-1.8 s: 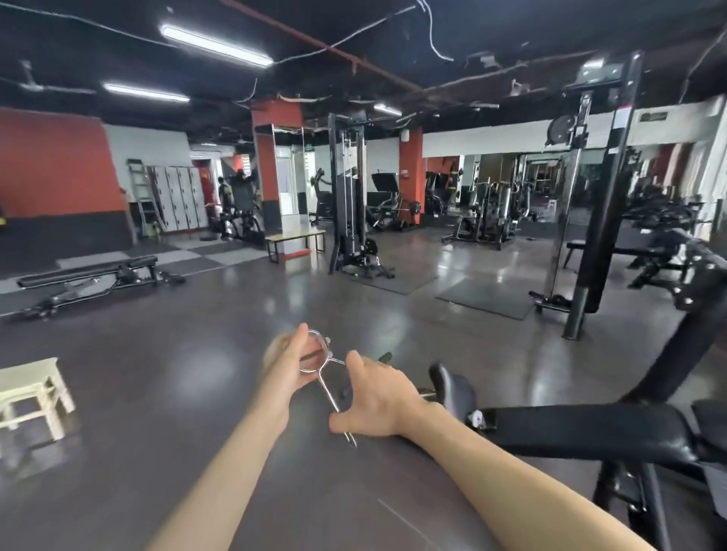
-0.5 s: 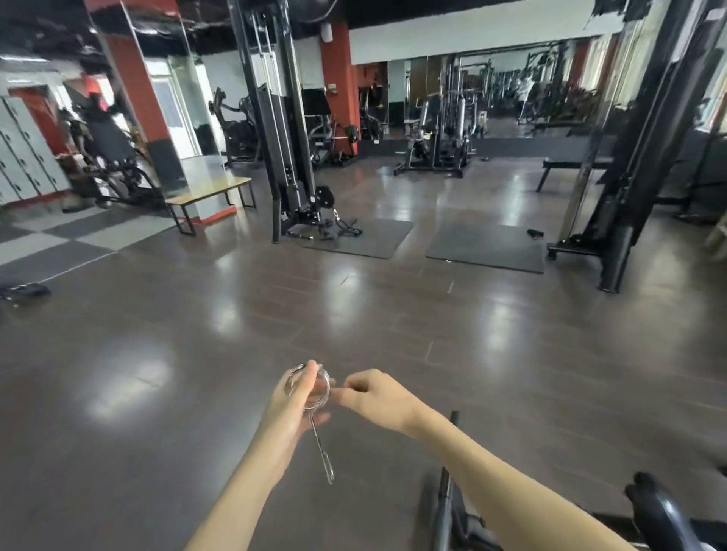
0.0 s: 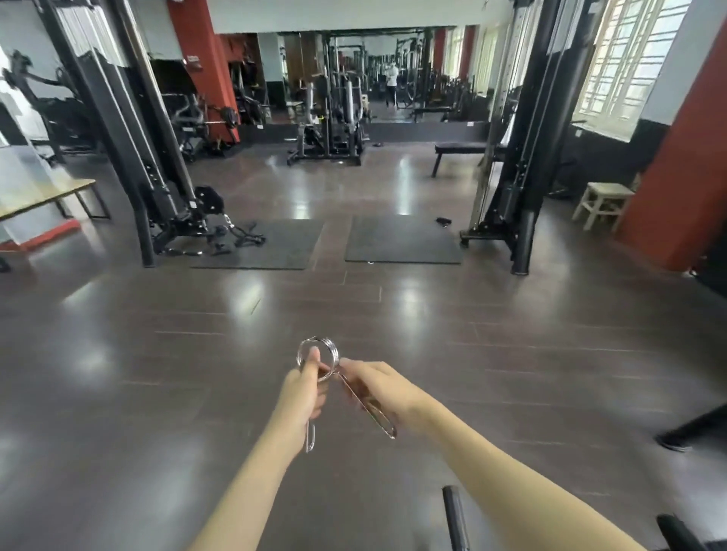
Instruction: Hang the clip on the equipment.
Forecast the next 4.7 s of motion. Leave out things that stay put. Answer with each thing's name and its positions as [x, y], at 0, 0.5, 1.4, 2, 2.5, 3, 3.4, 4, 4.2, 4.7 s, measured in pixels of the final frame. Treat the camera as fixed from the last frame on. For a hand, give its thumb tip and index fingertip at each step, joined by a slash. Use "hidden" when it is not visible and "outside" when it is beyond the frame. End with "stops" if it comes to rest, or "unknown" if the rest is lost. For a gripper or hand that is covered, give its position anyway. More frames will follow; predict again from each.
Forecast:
chrome spring collar clip: [329, 375] [412, 237] [583, 162] outside outside outside outside outside outside outside
left hand: [316, 351]/[324, 377] [420, 219]/[405, 230] [583, 144]/[596, 157] outside outside outside outside outside outside outside
right hand: [337, 366]/[347, 393] [417, 225]/[398, 256] [591, 171]/[581, 176] outside outside outside outside outside outside outside

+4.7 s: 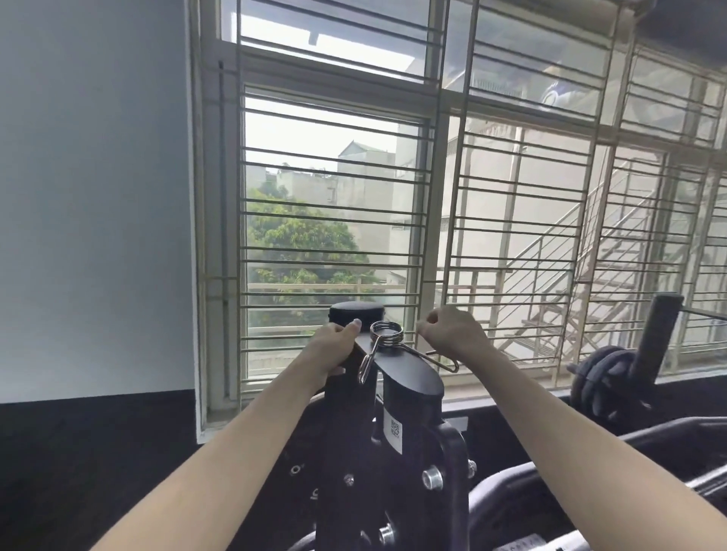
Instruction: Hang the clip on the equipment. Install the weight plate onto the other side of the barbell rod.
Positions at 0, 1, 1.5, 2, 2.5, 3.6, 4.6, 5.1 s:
black 5 kg weight plate: hidden [277, 410] [277, 410] [277, 410] [313, 408] [328, 416] [275, 362] [9, 493]
left hand: [357, 318]/[353, 336] outside [145, 428]/[143, 442] [262, 368]/[270, 370] [313, 386]/[314, 405] [317, 392]/[301, 418] [265, 314]/[273, 318] [47, 383]/[63, 389]
right hand: [421, 324]/[425, 337] [95, 468]/[112, 502] [180, 424]/[196, 447] [263, 379]/[268, 387] [325, 365]/[336, 369] [343, 381]/[351, 385] [287, 351]/[290, 367] outside

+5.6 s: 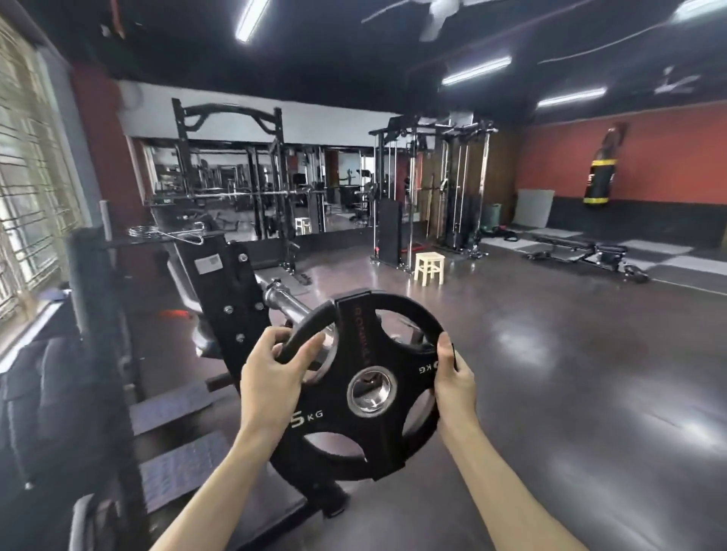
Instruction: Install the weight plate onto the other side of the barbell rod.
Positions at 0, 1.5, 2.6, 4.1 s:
black 5 kg weight plate: [368, 389] [319, 331] [287, 306] [280, 294]
left hand: [323, 335]/[309, 341] [308, 278]/[292, 290] [269, 262]/[259, 270] [185, 319]/[194, 328]
right hand: [445, 330]/[421, 346] [365, 310]/[347, 337] [328, 283]/[312, 303] [245, 293]/[237, 293]

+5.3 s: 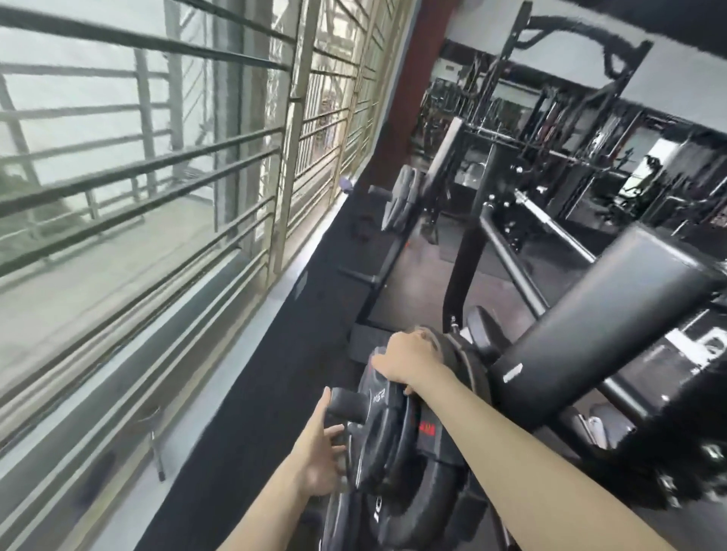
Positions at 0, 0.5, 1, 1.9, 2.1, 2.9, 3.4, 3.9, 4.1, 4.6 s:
black 2.5 kg weight plate: [374, 418] [347, 416] [286, 370] outside outside hidden outside outside outside outside
left hand: [337, 388]/[363, 434] [336, 394]/[346, 434] [267, 347]/[251, 373] unknown
right hand: [380, 354]/[392, 357] [368, 363]/[389, 345] [350, 362]/[358, 347] unknown

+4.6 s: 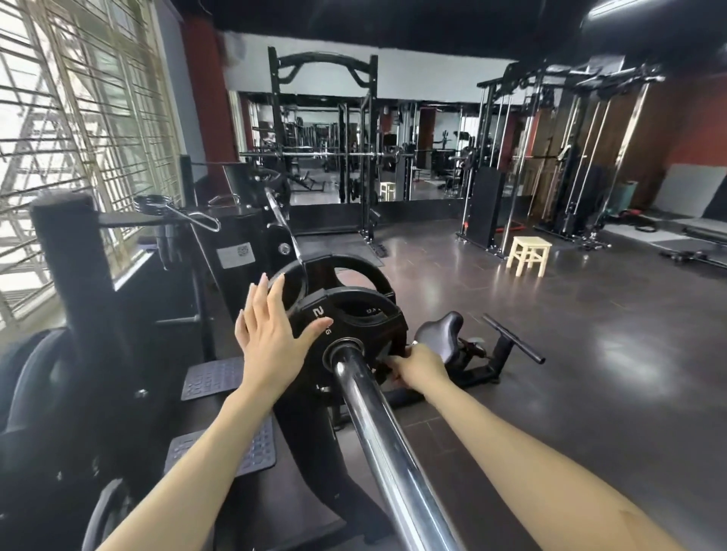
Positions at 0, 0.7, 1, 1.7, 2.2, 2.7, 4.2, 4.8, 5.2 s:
black 2.5 kg weight plate: [343, 352] [335, 333] [331, 327] stops
black 2.5 kg weight plate: [7, 416] [7, 416] [7, 416] [7, 416] [5, 412] outside outside outside outside
left hand: [325, 314]/[275, 274] [310, 302]/[268, 270] [222, 368]/[243, 369] outside outside/[7, 445] outside/[21, 450] outside outside [92, 543]/[99, 419]
right hand: [381, 356]/[392, 372] [376, 346]/[382, 358] [338, 324]/[330, 340] outside outside/[2, 349] outside outside [73, 435]/[67, 478] [418, 513]/outside

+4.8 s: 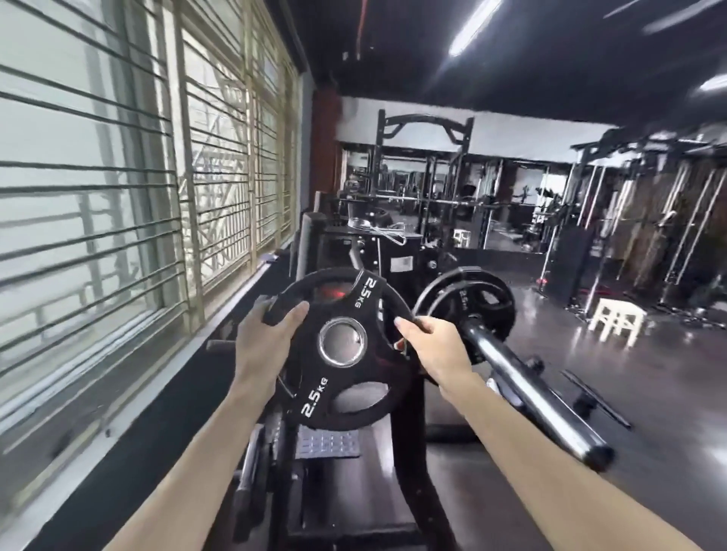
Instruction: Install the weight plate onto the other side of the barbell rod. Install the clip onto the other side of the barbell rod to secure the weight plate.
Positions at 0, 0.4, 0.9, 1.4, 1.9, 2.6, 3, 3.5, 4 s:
black 2.5 kg weight plate: [342, 344] [519, 385] [621, 461] [599, 462] [566, 433] [508, 369] [476, 333] stops
left hand: [308, 303]/[298, 304] [493, 323]/[452, 301] [605, 395]/[572, 366] [607, 416]/[578, 385] [583, 387]/[549, 364] [510, 327]/[481, 292] [467, 304]/[432, 276] [458, 292]/[433, 274] [403, 221]/[405, 247]
right hand: [399, 322]/[395, 341] [588, 372]/[582, 391] [695, 468]/[684, 488] [643, 464]/[640, 477] [608, 444]/[614, 451] [544, 384]/[553, 387] [511, 333]/[522, 342] [518, 329]/[523, 330] [489, 259]/[482, 265]

